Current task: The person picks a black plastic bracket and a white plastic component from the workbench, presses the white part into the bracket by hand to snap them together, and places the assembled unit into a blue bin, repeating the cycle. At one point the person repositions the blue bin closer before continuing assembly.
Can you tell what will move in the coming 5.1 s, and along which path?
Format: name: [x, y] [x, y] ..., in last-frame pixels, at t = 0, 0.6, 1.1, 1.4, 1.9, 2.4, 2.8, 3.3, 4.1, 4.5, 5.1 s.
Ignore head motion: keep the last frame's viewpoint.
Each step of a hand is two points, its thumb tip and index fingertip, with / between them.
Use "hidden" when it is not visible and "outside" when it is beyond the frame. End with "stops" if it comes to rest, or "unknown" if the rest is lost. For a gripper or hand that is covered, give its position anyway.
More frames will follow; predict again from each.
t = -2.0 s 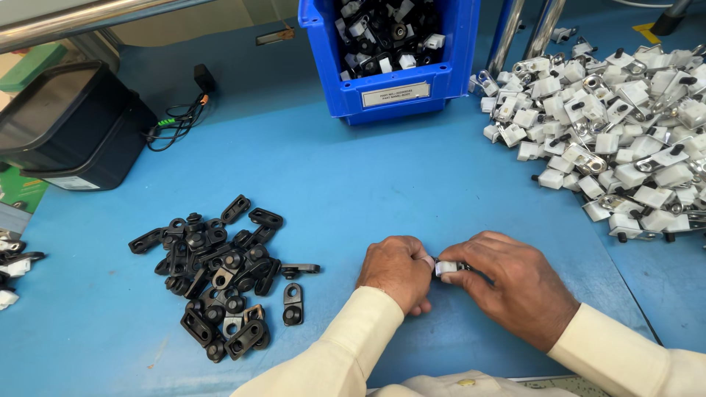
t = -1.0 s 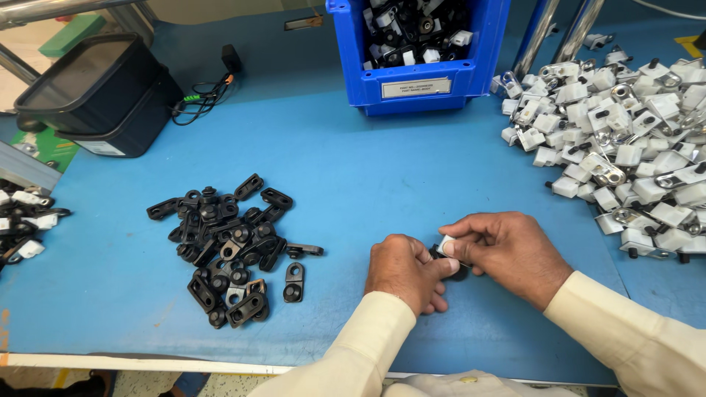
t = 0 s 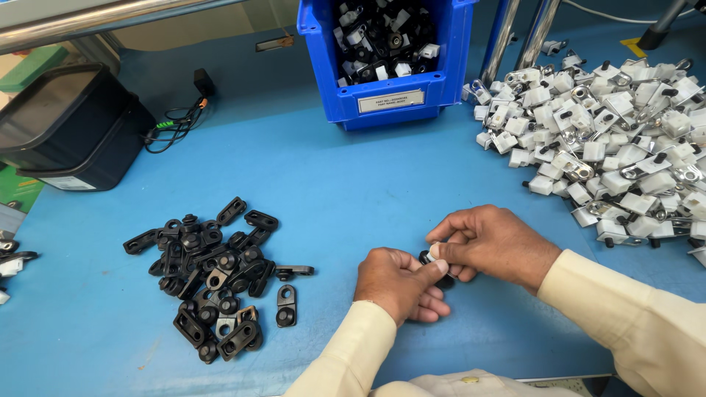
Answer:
black plastic bracket: [437, 271] [422, 277] [422, 286] [429, 284] [410, 281] [407, 283] [410, 292] [405, 281] [401, 286] [394, 285] [388, 288]
white component with metal tab: [437, 253] [424, 266] [426, 287] [432, 284] [420, 283] [419, 279] [413, 278] [413, 275] [402, 265] [396, 268] [389, 269]
left hand: [443, 261]/[433, 281] [441, 282]/[432, 297] [433, 298]/[411, 283] [440, 301]/[424, 279] [426, 300]/[410, 282] [432, 298]/[401, 308] [418, 288]/[401, 298] [417, 292]/[397, 298] [404, 268]/[385, 285] [383, 267]/[390, 283] [387, 279]/[374, 292]
right hand: [435, 249]/[433, 247] [423, 262]/[430, 264] [429, 262]/[440, 285] [435, 264]/[448, 285] [427, 268]/[427, 278] [420, 275]/[416, 273] [413, 271]/[414, 267] [409, 270]/[414, 267] [401, 260]/[399, 261] [390, 263]/[395, 254] [386, 265]/[389, 255]

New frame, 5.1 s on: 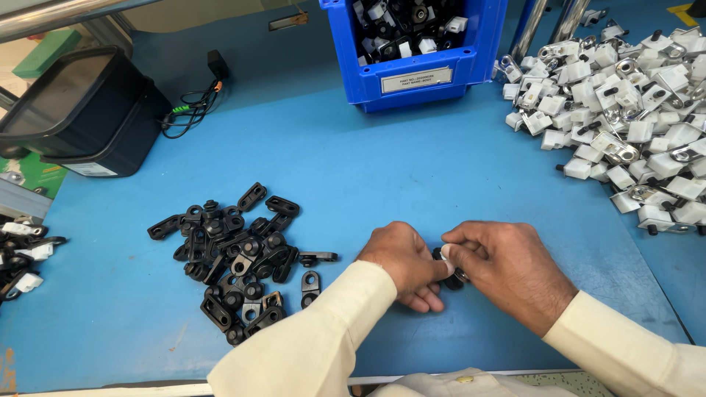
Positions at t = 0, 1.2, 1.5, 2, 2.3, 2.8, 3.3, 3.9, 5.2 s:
black plastic bracket: [448, 273] [443, 270] [429, 267] [444, 272] [439, 259] [459, 248] [459, 247] [458, 259] [497, 230]
white component with metal tab: [448, 255] [448, 264] [437, 266] [449, 271] [444, 261] [461, 251] [460, 249] [467, 253] [500, 233]
left hand: [447, 264]/[432, 278] [461, 290]/[442, 259] [447, 285]/[429, 252] [459, 293]/[443, 259] [458, 277]/[443, 248] [474, 264]/[456, 240] [474, 260]/[455, 240] [484, 263]/[456, 258] [493, 235]/[497, 245]
right hand: [446, 251]/[446, 240] [445, 254]/[456, 264] [459, 244]/[453, 263] [459, 261]/[469, 280] [473, 269]/[463, 260] [477, 250]/[472, 268] [480, 255]/[472, 265] [485, 247]/[479, 254] [510, 231]/[503, 249]

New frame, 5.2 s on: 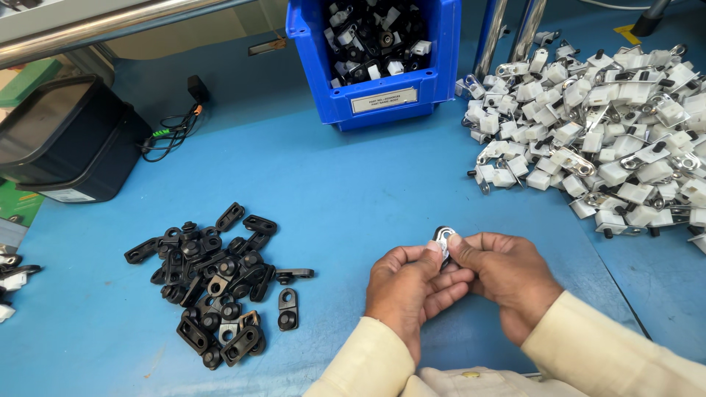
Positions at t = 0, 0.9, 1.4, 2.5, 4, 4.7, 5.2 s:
black plastic bracket: [441, 239] [434, 240] [431, 250] [435, 275] [413, 255] [391, 249] [390, 256]
white component with metal tab: [443, 241] [436, 242] [435, 251] [439, 276] [416, 256] [394, 250] [392, 259]
left hand: [434, 244]/[441, 253] [429, 248]/[443, 255] [434, 256]/[430, 260] [444, 282]/[436, 282] [414, 265]/[407, 261] [392, 259]/[394, 262] [386, 263]/[389, 269]
right hand: [454, 240]/[450, 256] [456, 234]/[446, 254] [450, 232]/[446, 250] [435, 249]/[442, 264] [441, 225]/[427, 248] [413, 235]/[404, 255] [424, 242]/[408, 259]

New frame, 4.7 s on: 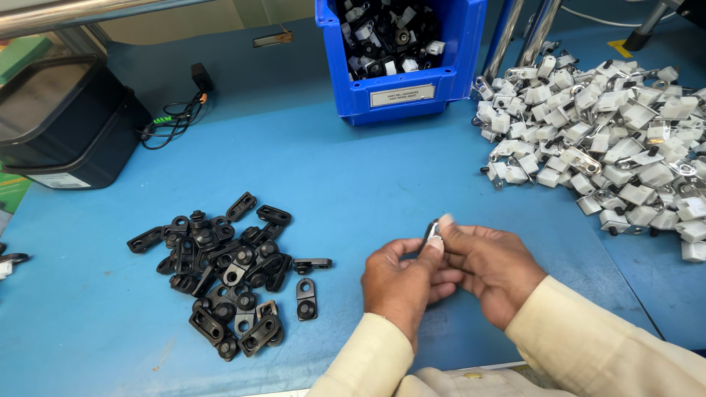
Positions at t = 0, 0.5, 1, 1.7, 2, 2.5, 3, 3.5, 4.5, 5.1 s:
black plastic bracket: [430, 234] [428, 241] [439, 253] [437, 248] [429, 246] [408, 215] hidden hidden hidden hidden
white component with metal tab: [434, 235] [430, 243] [441, 254] [436, 250] [432, 245] [405, 206] hidden hidden hidden hidden
black plastic bracket: [306, 299] [306, 299] [306, 299] [306, 299] [306, 299] [306, 299] [317, 287] [329, 275] [380, 245] [417, 251]
white component with metal tab: hidden hidden hidden hidden hidden hidden hidden [439, 203] [438, 218] [438, 221]
left hand: [436, 242]/[433, 245] [430, 245]/[428, 252] [443, 254]/[438, 265] [434, 250]/[437, 261] [435, 263]/[417, 235] [404, 272]/[392, 254] [319, 283]/[310, 254] [319, 288]/[309, 246] [368, 254]/[369, 245] [411, 236]/[406, 229]
right hand: [451, 221]/[440, 240] [460, 228]/[442, 245] [444, 234]/[442, 243] [456, 241]/[443, 226] [452, 238]/[440, 238] [419, 191]/[415, 196] [437, 189]/[432, 182] [444, 230]/[436, 215] [422, 230]/[429, 205] [436, 230]/[436, 207]

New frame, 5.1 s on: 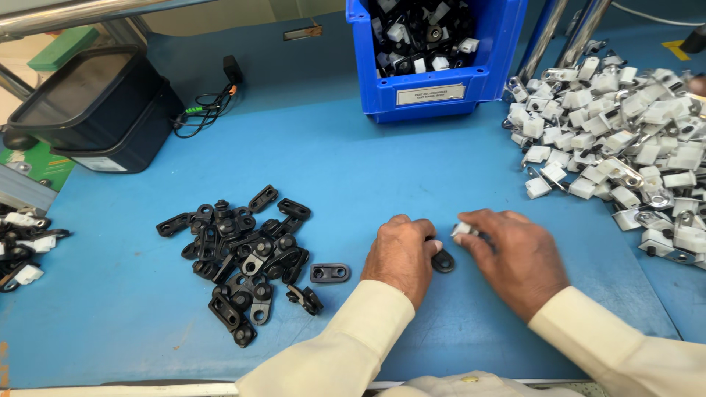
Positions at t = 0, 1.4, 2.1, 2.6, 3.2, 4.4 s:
black plastic bracket: [440, 258] [447, 258] [430, 246] [432, 244] [445, 254] [441, 249]
white component with metal tab: [464, 232] [452, 240] [444, 245] [440, 236] [441, 233] [443, 240]
left hand: [435, 246]/[430, 238] [435, 248]/[425, 254] [416, 237]/[425, 249] [447, 257]/[429, 261] [434, 245]/[433, 260] [442, 245]/[444, 261]
right hand: [462, 242]/[463, 217] [450, 251]/[453, 226] [443, 252]/[441, 235] [440, 242]/[438, 222] [440, 236]/[435, 225] [440, 227]/[447, 235]

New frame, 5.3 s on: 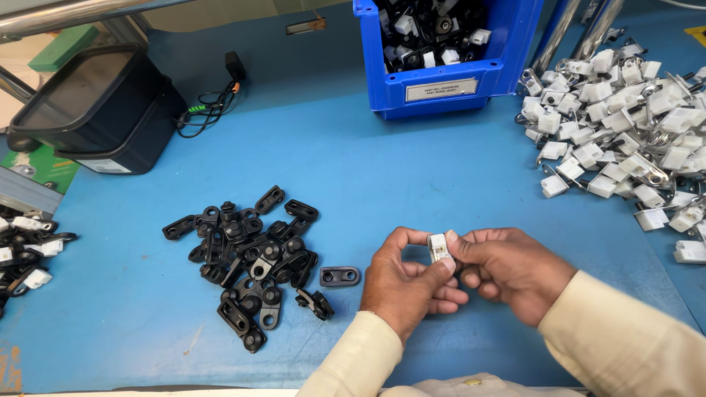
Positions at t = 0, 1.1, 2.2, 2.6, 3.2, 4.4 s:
black plastic bracket: [435, 249] [429, 245] [423, 238] [426, 251] [430, 247] [440, 245]
white component with metal tab: [440, 249] [432, 246] [427, 240] [429, 254] [432, 250] [442, 246]
left hand: [447, 260]/[435, 243] [438, 257]/[430, 247] [433, 248]/[425, 253] [443, 258]/[420, 241] [443, 248]/[437, 247] [442, 249]/[439, 259]
right hand: [448, 237]/[454, 259] [448, 244]/[445, 259] [453, 235]/[442, 259] [447, 251]/[445, 263] [459, 237]/[453, 254] [473, 239]/[452, 255]

